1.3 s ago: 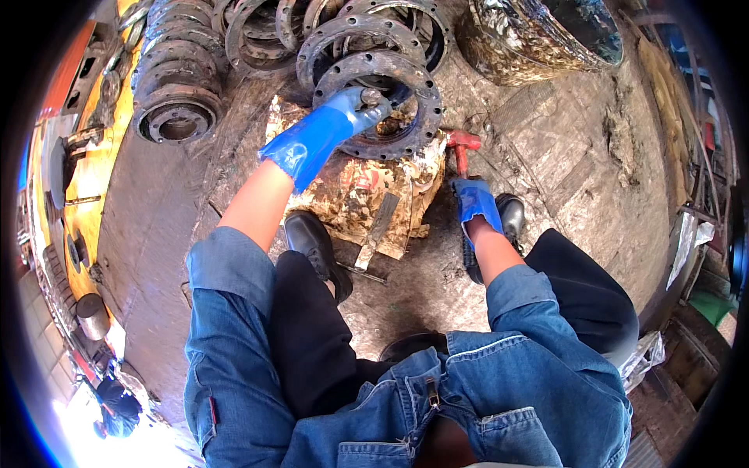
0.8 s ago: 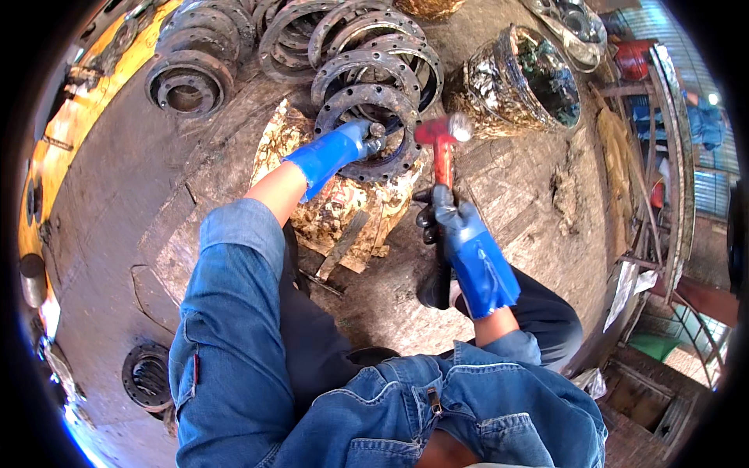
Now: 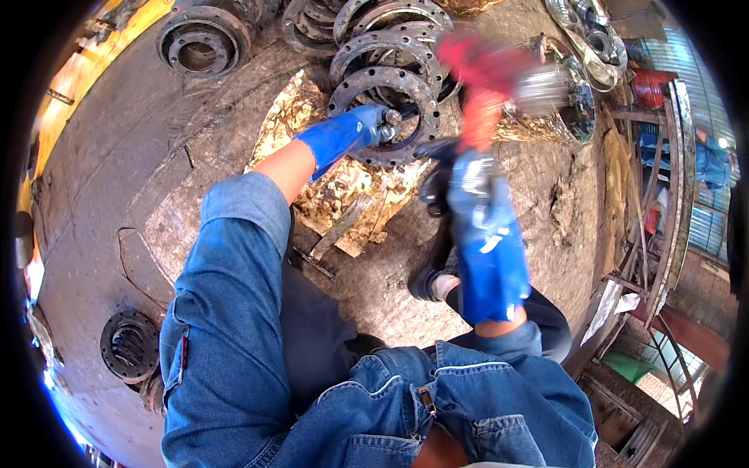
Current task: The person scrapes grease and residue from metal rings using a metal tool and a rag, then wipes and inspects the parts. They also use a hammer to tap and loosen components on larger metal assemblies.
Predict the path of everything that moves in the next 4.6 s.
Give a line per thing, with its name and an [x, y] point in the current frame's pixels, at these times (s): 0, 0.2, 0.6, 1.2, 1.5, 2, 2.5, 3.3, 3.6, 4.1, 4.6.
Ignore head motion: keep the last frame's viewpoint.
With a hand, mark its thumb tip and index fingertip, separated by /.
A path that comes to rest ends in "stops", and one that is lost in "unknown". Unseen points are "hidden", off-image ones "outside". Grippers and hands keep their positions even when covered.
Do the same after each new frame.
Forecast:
red hammer with black grip: [477, 131] [424, 141] [476, 146] [445, 148] [501, 126] [433, 145] [422, 161] [431, 186] [432, 210] [411, 226] [411, 226]
steel chisel: [392, 119] [379, 113] [388, 123] [383, 122] [389, 124] [384, 121] [382, 130] [379, 144] [363, 112] [330, 176] [323, 204]
left hand: [379, 133]/[384, 126] [386, 131]/[390, 126] [384, 137]/[390, 131] [385, 137]/[387, 131] [382, 133]/[383, 130] [379, 129]/[381, 128] [376, 146]/[382, 129] [380, 157]/[375, 140] [376, 124]/[371, 118] [342, 142]/[337, 143] [326, 170]/[329, 171]
right hand: [435, 149]/[421, 156] [422, 158]/[414, 179] [418, 158]/[420, 166] [410, 164]/[416, 172] [448, 142]/[448, 144] [410, 166]/[416, 174] [408, 174]/[411, 185] [408, 196]/[412, 209] [418, 219]/[423, 223] [337, 279]/[339, 273] [348, 292]/[347, 293]

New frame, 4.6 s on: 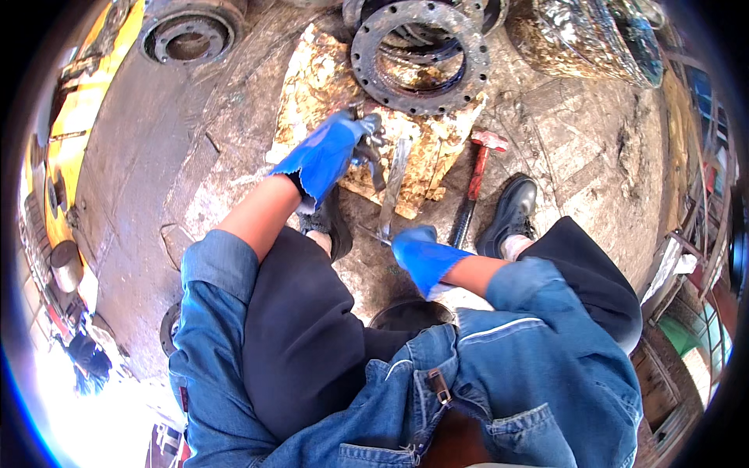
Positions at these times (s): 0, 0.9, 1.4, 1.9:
steel chisel: [373, 161] [436, 213] stops
flat metal scraper with T-handle: [394, 187] [617, 88] [627, 128] [533, 155]
metal flange ring with bolt holes: [420, 57] [425, 60] [429, 71] [396, 114]
left hand: [370, 125]/[376, 125] [443, 9]/outside [468, 28]/[431, 16] [384, 84]/[364, 70]
right hand: [409, 255]/[408, 255] [659, 145]/[643, 131] [647, 162]/[640, 152] [557, 166]/[554, 152]

